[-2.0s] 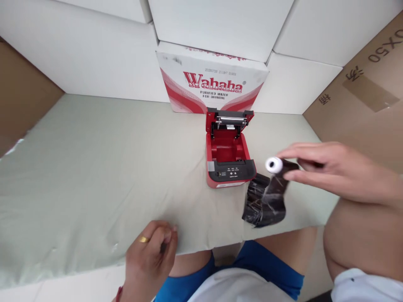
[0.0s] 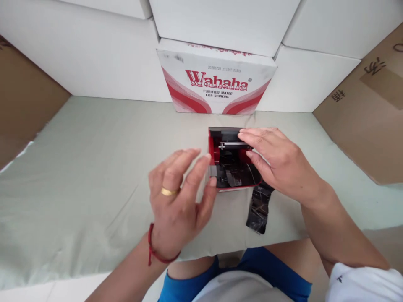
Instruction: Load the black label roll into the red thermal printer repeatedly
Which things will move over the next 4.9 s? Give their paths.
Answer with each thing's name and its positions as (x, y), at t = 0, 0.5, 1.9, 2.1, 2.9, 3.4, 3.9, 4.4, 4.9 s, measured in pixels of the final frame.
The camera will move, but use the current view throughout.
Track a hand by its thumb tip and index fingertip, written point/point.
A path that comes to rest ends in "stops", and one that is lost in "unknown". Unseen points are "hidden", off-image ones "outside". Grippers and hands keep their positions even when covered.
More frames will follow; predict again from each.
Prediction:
black label roll: (260, 204) (260, 204) (260, 204) (260, 204) (260, 204) (259, 198) (240, 164) (229, 160) (234, 173)
black label roll: (233, 168) (233, 168) (233, 168) (231, 157) (288, 172) (295, 186) stops
left hand: (213, 181)/(217, 159) (223, 172)/(227, 163) (218, 168)/(210, 137) (218, 169)/(210, 138) (218, 169)/(212, 138) (218, 169)/(212, 139) (217, 169)/(212, 139) (218, 170)/(212, 139) (218, 183)/(221, 170)
right hand: (254, 150)/(234, 138) (258, 166)/(242, 166) (266, 171)/(250, 179) (245, 149)/(233, 155) (289, 160)/(288, 157) (270, 186)/(262, 180) (249, 154)/(239, 148) (233, 149)/(225, 145) (252, 189)/(237, 182)

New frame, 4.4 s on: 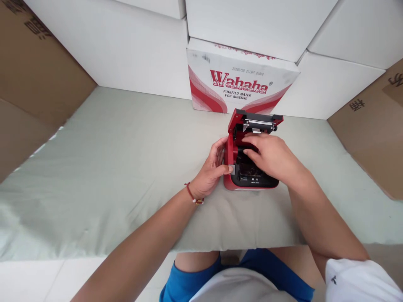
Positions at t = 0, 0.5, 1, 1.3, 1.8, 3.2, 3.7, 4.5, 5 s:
black label roll: (246, 160) (252, 174) (252, 174) (252, 174) (252, 174) (252, 174) (252, 174) (256, 153) (273, 210)
left hand: (235, 169)/(230, 139) (236, 182)/(241, 170) (252, 193)/(264, 186) (251, 193)/(264, 187) (253, 195)/(265, 191) (232, 165)/(218, 133) (235, 167)/(222, 132) (233, 166)/(231, 138) (232, 165)/(232, 139)
right hand: (249, 150)/(241, 146) (267, 191)/(254, 183) (281, 130)/(275, 106) (267, 150)/(256, 139) (266, 171)/(256, 157) (264, 189)/(255, 181) (264, 193)/(257, 187) (263, 154)/(261, 147) (291, 182)/(284, 176)

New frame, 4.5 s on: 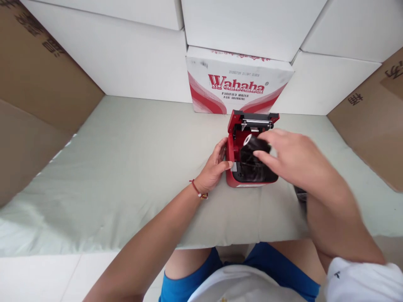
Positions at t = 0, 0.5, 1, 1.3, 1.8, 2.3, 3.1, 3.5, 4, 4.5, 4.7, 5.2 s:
black label roll: (254, 150) (274, 204) stops
black label roll: (301, 195) (301, 195) (306, 186) (293, 180) (316, 165) (248, 153) (252, 167) stops
left hand: (233, 163)/(231, 138) (232, 163)/(231, 138) (233, 162)/(231, 138) (233, 162)/(231, 138) (233, 162)/(231, 138) (234, 162)/(231, 138) (247, 187)/(262, 176) (245, 184)/(256, 178) (244, 184)/(256, 180) (229, 167)/(225, 143) (232, 164)/(222, 133) (235, 166)/(224, 133)
right hand: (261, 151)/(260, 144) (291, 177)/(284, 172) (301, 177)/(293, 169) (290, 172)/(282, 165) (309, 163)/(301, 152) (248, 147)/(241, 138) (277, 113)/(271, 104) (272, 146)/(259, 139) (272, 165)/(261, 157) (273, 174)/(259, 171) (272, 181)/(260, 180) (274, 170)/(257, 174)

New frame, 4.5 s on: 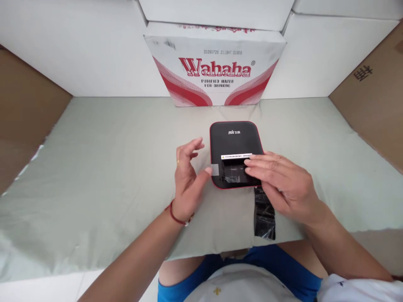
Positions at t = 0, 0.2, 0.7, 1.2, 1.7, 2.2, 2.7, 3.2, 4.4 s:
black label roll: (264, 212) (264, 212) (264, 212) (264, 212) (264, 212) (265, 204) (259, 180) (234, 149) (266, 198)
black label roll: (234, 171) (234, 171) (234, 171) (232, 155) (308, 180) (301, 202) stops
left hand: (212, 171)/(204, 143) (215, 167)/(202, 131) (218, 169)/(206, 130) (218, 168)/(212, 132) (218, 168)/(212, 133) (218, 168)/(213, 132) (218, 167)/(213, 132) (229, 191)/(234, 170) (236, 193)/(250, 184)
right hand: (263, 175)/(245, 174) (261, 185)/(246, 184) (261, 173)/(242, 178) (238, 148)/(236, 148) (308, 167)/(302, 161) (270, 183)/(263, 179) (272, 174)/(260, 157) (240, 146)/(233, 142) (260, 168)/(245, 162)

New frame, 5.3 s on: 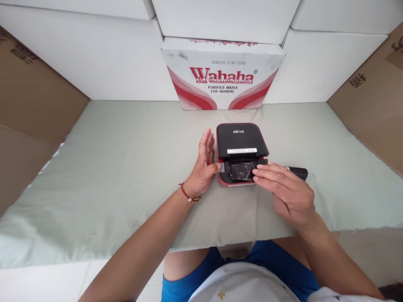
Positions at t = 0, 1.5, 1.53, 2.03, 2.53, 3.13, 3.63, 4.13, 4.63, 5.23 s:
black label roll: (298, 174) (298, 174) (298, 174) (291, 181) (289, 188) (236, 151) (240, 169) stops
left hand: (223, 161)/(208, 129) (222, 162)/(217, 132) (222, 162)/(217, 132) (222, 163)/(217, 132) (223, 162)/(218, 133) (222, 168)/(217, 143) (237, 184)/(249, 174) (238, 185)/(250, 183) (236, 186)/(250, 183) (220, 164)/(206, 130)
right hand: (272, 185)/(247, 183) (299, 170)/(293, 165) (303, 170)/(296, 165) (292, 167)/(280, 159) (299, 165)/(283, 155) (245, 144)/(236, 140) (256, 110)/(249, 96) (264, 160)/(247, 152) (261, 162)/(251, 161) (253, 171)/(243, 171)

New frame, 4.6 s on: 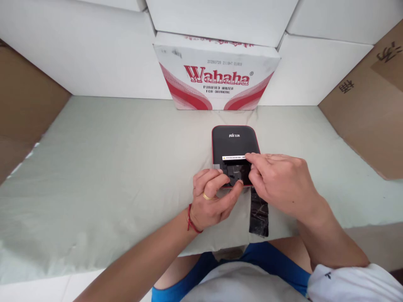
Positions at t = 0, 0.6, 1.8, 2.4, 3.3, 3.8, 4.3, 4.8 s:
black label roll: (259, 211) (259, 211) (259, 211) (261, 199) (231, 150) (236, 172) stops
black label roll: (236, 171) (236, 171) (261, 152) (282, 209) stops
left hand: (231, 189)/(246, 186) (216, 167)/(201, 131) (218, 166)/(213, 135) (217, 167)/(213, 135) (215, 169)/(212, 146) (235, 189)/(252, 179) (236, 187)/(259, 185) (235, 186)/(249, 183)
right hand: (257, 165)/(246, 163) (249, 175)/(239, 175) (268, 154)/(268, 144) (266, 189)/(259, 182) (237, 145)/(231, 138) (258, 113)/(248, 113) (258, 142)/(247, 120) (261, 170)/(257, 171)

